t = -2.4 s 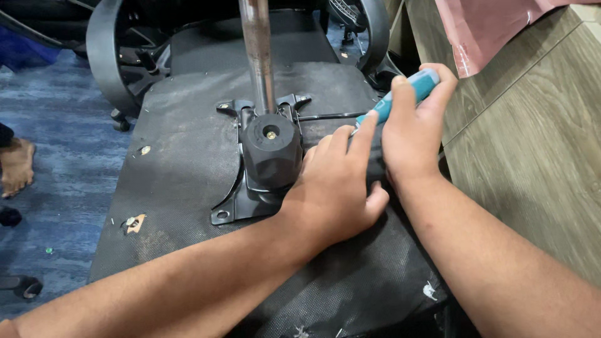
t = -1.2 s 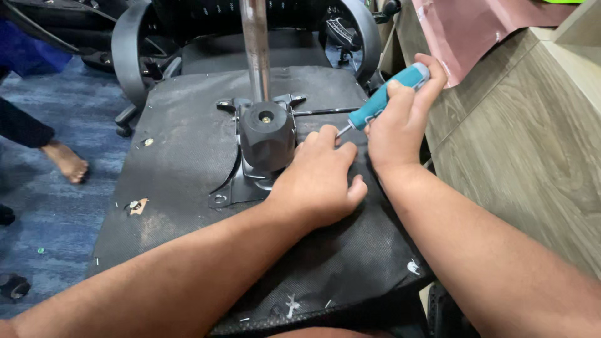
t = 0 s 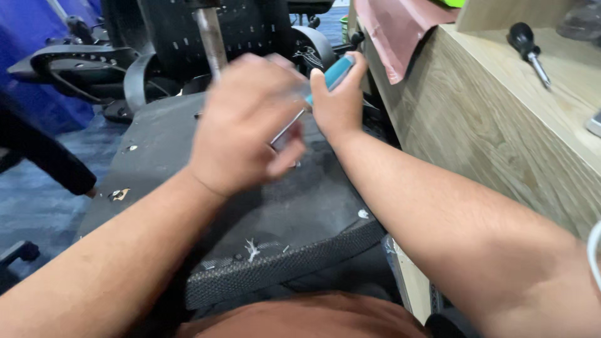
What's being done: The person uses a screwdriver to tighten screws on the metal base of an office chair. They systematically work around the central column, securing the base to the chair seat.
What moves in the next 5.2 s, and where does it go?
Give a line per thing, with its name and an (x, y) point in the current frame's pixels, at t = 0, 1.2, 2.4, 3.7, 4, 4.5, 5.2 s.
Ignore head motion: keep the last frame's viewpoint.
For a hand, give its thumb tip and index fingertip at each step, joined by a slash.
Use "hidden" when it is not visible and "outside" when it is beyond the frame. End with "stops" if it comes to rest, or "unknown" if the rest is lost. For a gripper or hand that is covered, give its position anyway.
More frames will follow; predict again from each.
teal-handled screwdriver: (313, 98) (304, 104) (298, 96) (292, 98) (300, 97) stops
black office chair seat with metal base and column: (246, 202) (240, 182) (223, 175) (217, 174) (211, 176) (217, 175) (219, 173)
left hand: (292, 137)/(293, 110) (220, 95)/(231, 103) (298, 169)/(291, 139) (294, 170)/(292, 155) stops
right hand: (317, 71)/(349, 52) (319, 57)/(337, 56) (314, 56)/(337, 27) (310, 51)/(326, 27) (325, 53)/(335, 27) (322, 55)/(336, 35) (309, 63)/(339, 25)

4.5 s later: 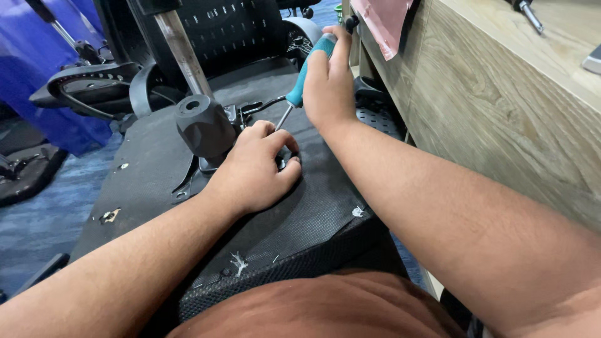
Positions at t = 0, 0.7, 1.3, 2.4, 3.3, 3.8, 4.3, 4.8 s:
right hand: (313, 49)/(326, 28) (298, 57)/(324, 15) (310, 43)/(329, 11) (295, 44)/(316, 15) (289, 47)/(313, 18) (303, 44)/(326, 10) (305, 51)/(315, 11) (307, 48)/(316, 14)

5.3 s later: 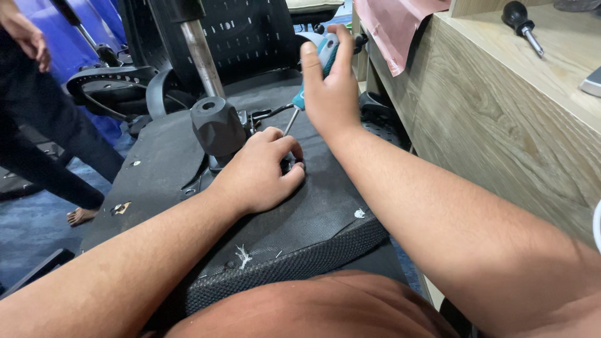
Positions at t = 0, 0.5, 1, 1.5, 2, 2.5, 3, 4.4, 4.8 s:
left hand: (298, 169)/(298, 157) (296, 165)/(293, 149) (295, 165)/(287, 138) (294, 165)/(287, 159) (294, 164)/(281, 158) (296, 167)/(291, 132) (297, 168)/(290, 135) (298, 169)/(297, 143) (297, 169)/(302, 142)
right hand: (310, 60)/(330, 33) (310, 53)/(325, 33) (306, 50)/(323, 31) (321, 57)/(332, 47) (314, 58)/(330, 42) (318, 61)/(332, 36) (331, 65)/(342, 46) (319, 63)/(337, 53) (313, 64)/(334, 46)

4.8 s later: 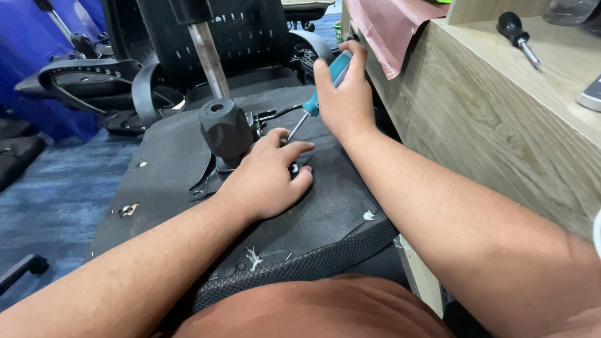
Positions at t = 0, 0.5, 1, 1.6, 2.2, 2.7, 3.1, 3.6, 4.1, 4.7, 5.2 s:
teal-handled screwdriver: (313, 105) (317, 106) (321, 106) (323, 107) (321, 108) (322, 108) (319, 108) (324, 113) (321, 107) (319, 109) (310, 106)
left hand: (308, 172)/(311, 145) (309, 173)/(311, 153) (307, 173)/(306, 156) stops
right hand: (322, 65)/(343, 47) (326, 58)/(344, 48) (349, 58)/(349, 48) (346, 59)/(350, 57) (336, 60)/(349, 64) (346, 58)/(344, 63) (340, 64)/(348, 54) (349, 72)/(350, 74) (343, 66)/(349, 65) (333, 64)/(354, 61) (318, 58)/(348, 37)

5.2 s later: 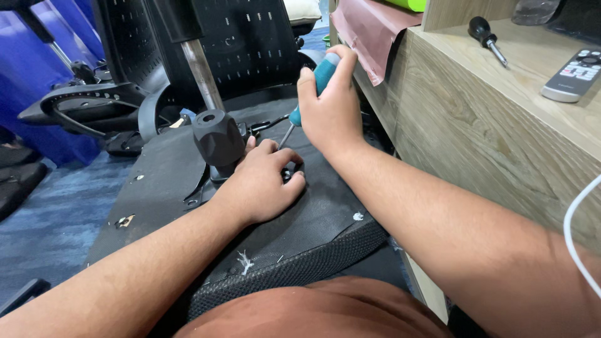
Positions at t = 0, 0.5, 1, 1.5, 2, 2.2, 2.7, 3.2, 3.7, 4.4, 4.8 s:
teal-handled screwdriver: (298, 115) (304, 114) (312, 117) (310, 117) (309, 120) (303, 111) (299, 111) (310, 108) (304, 108) (294, 112) (299, 111)
left hand: (299, 177)/(298, 163) (295, 177)/(297, 163) (289, 176)/(293, 154) (208, 110)/(233, 128) (225, 117)/(230, 127) (227, 119)/(232, 131) (226, 118)/(228, 122) (290, 183)/(288, 112) (301, 178)/(294, 119) (307, 161)/(290, 160) (305, 161)/(289, 163)
right hand: (302, 69)/(329, 49) (327, 69)/(328, 58) (329, 79)/(339, 72) (334, 82)/(336, 67) (319, 83)/(337, 71) (310, 69)/(322, 59) (300, 66)/(318, 52) (326, 67)/(327, 56) (320, 73)/(329, 49) (300, 72)/(322, 52) (306, 66)/(319, 54)

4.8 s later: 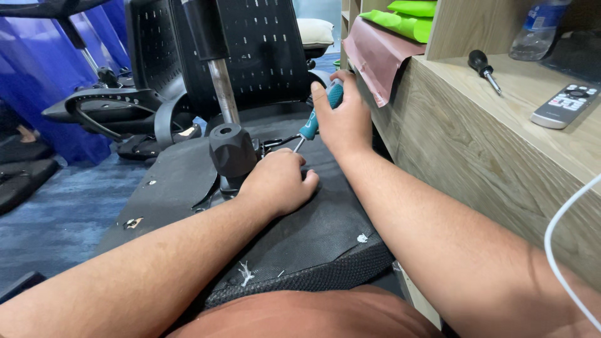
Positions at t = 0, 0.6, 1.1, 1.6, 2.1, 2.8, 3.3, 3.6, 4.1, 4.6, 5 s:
teal-handled screwdriver: (310, 127) (312, 127) (311, 131) (309, 132) (315, 134) (318, 136) (320, 143) (325, 143) (328, 146) (328, 147) (340, 127)
left hand: (313, 174)/(297, 175) (311, 176)/(297, 177) (311, 179)/(297, 176) (310, 180)/(297, 175) (309, 183)/(300, 166) (310, 182)/(303, 168) (352, 213)/(356, 198) (379, 225)/(383, 206) (395, 215)/(392, 211) (392, 216)/(395, 211) (354, 166)/(357, 160)
right hand: (321, 86)/(333, 76) (330, 92)/(337, 75) (327, 95)/(339, 88) (318, 98)/(337, 85) (326, 106)/(347, 98) (327, 108)/(346, 93) (339, 110)/(347, 114) (346, 114)/(350, 118) (349, 121)/(349, 126) (349, 120)/(348, 126) (348, 104)/(346, 117)

